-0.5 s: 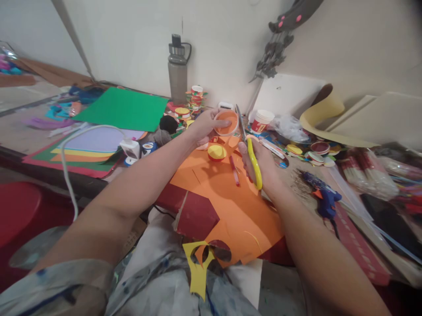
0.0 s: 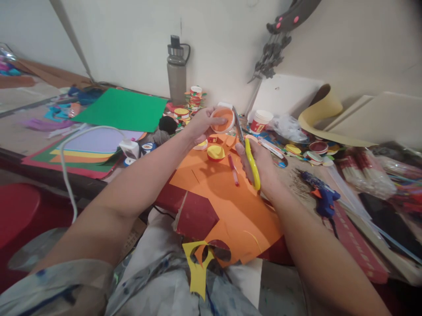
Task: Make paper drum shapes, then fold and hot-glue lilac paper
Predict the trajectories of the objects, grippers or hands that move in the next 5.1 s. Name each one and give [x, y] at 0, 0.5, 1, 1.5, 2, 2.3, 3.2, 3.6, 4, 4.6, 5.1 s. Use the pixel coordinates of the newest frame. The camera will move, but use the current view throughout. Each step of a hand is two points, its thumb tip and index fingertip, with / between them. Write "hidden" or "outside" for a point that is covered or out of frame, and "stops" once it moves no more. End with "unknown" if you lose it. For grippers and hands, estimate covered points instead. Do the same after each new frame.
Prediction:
scissors with yellow and red handles: [246, 150] [246, 149] [247, 149] [247, 149] [246, 149] [247, 149] [253, 146] [256, 144] [253, 150] [235, 170] [218, 189]
white cup rim with orange paper disc: [222, 119] [223, 119] [225, 122] [225, 121] [224, 119] [223, 118] [227, 128] [220, 122] [217, 126] [208, 112] [215, 119]
left hand: [233, 121]/[227, 115] [233, 121]/[228, 114] [240, 122]/[229, 117] [237, 122]/[229, 116] [233, 121]/[227, 114] [232, 121]/[225, 113] [226, 130]/[227, 122] [221, 120]/[218, 117] [219, 118]/[217, 118] [203, 108]/[203, 109] [213, 118]/[209, 115]

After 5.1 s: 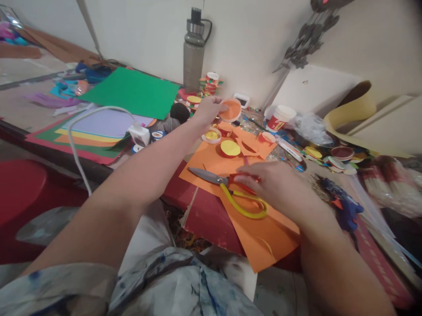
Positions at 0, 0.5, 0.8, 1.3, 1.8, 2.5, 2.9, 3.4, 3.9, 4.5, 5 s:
white cup rim with orange paper disc: [230, 110] [231, 113] [230, 112] [226, 128] [229, 115] [230, 152] [226, 154] stops
red cup section with yellow paper top: [230, 149] [230, 149] [230, 149] [230, 149] [230, 149] [299, 121] [295, 123] [265, 136] [259, 139] [251, 144] [277, 126]
white cup rim with yellow paper disc: [212, 136] [212, 136] [212, 136] [212, 136] [212, 136] [212, 136] [212, 136] [212, 136] [214, 137] [214, 136] [225, 122]
left hand: [229, 109]/[225, 105] [232, 111]/[227, 108] [230, 109]/[226, 107] [233, 121]/[229, 121] [229, 109]/[231, 110] [236, 150]/[237, 148] [237, 121]/[233, 126] [212, 123]/[212, 123] [211, 133]/[212, 131] [211, 130]/[213, 129] [227, 115]/[227, 117]
right hand: [237, 175]/[236, 177] [254, 155]/[246, 152] [270, 146]/[267, 146] [242, 159]/[242, 159] [228, 158]/[231, 147] [308, 121]/[302, 128] [310, 117]/[292, 127] [283, 119]/[261, 137] [267, 124]/[260, 141] [246, 152]/[257, 141] [267, 136]/[283, 127]

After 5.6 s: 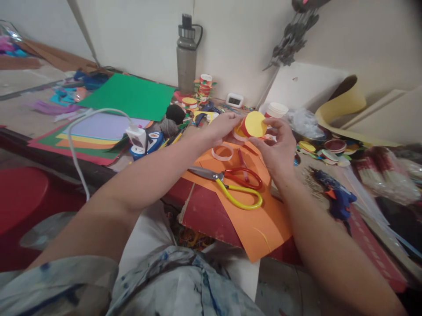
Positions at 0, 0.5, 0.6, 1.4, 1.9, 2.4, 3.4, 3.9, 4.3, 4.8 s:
white cup rim with orange paper disc: [222, 152] [222, 152] [222, 152] [222, 152] [222, 152] [230, 147] [224, 153] stops
red cup section with yellow paper top: [253, 125] [252, 124] [253, 124] [231, 104] [212, 127] [204, 132] stops
white cup rim with yellow paper disc: [241, 132] [241, 131] [242, 131] [230, 110] [211, 131] [204, 137] stops
orange paper piece with attached red cup ring: [250, 138] [250, 138] [250, 138] [250, 138] [250, 138] [250, 138] [250, 138] [253, 127] [255, 116] [258, 100]
left hand: [256, 113]/[249, 123] [253, 108]/[260, 119] [251, 102]/[260, 119] [233, 109]/[232, 97] [214, 124]/[214, 122] [210, 124]/[205, 124] [232, 112]/[229, 116] [223, 69]/[211, 85] [217, 63]/[209, 81] [276, 102]/[265, 113]
right hand: [247, 137]/[261, 125] [248, 138]/[259, 123] [248, 139]/[259, 124] [251, 136]/[260, 126] [229, 161]/[223, 160] [233, 154]/[231, 158] [268, 137]/[266, 138] unknown

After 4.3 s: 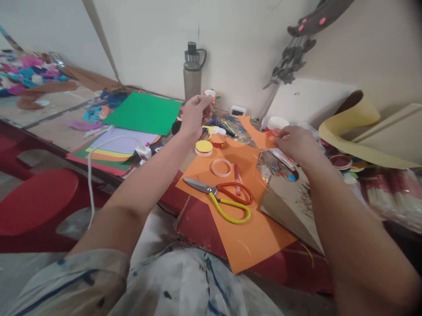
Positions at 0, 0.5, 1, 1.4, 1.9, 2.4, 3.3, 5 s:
scissors with yellow and red handles: [219, 196] [219, 196] [219, 196] [219, 196] [219, 196] [219, 196] [219, 196] [280, 142]
orange paper piece with attached red cup ring: [251, 135] [253, 122] [218, 88] [208, 94] [209, 94] [210, 96] [256, 114] [206, 81]
left hand: [215, 89]/[208, 104] [267, 127]/[260, 133] [215, 99]/[217, 103] [207, 105]/[207, 107] [210, 108]/[209, 108] [211, 108]/[211, 110] [248, 123]/[243, 128] [201, 91]/[205, 90]

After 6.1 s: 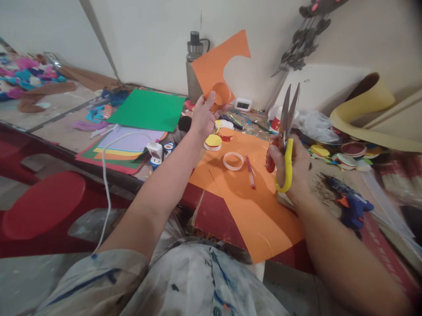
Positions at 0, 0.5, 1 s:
orange paper piece with attached red cup ring: [216, 75] [222, 76] [231, 78]
left hand: [202, 85]/[211, 83] [209, 85]/[215, 87] [216, 89]/[220, 90]

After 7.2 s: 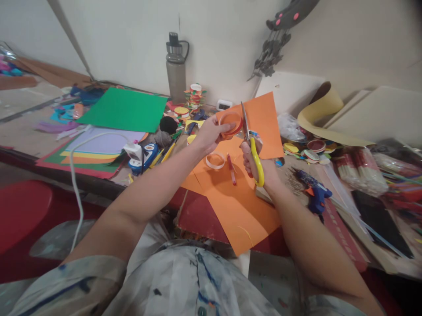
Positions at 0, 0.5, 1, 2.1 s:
scissors with yellow and red handles: hidden hidden [240, 150] [249, 149]
orange paper piece with attached red cup ring: [249, 123] [248, 123] [232, 117] [239, 121]
left hand: [238, 125]/[233, 118] [237, 126]/[232, 117] [222, 115]/[217, 108] [232, 120]/[227, 116]

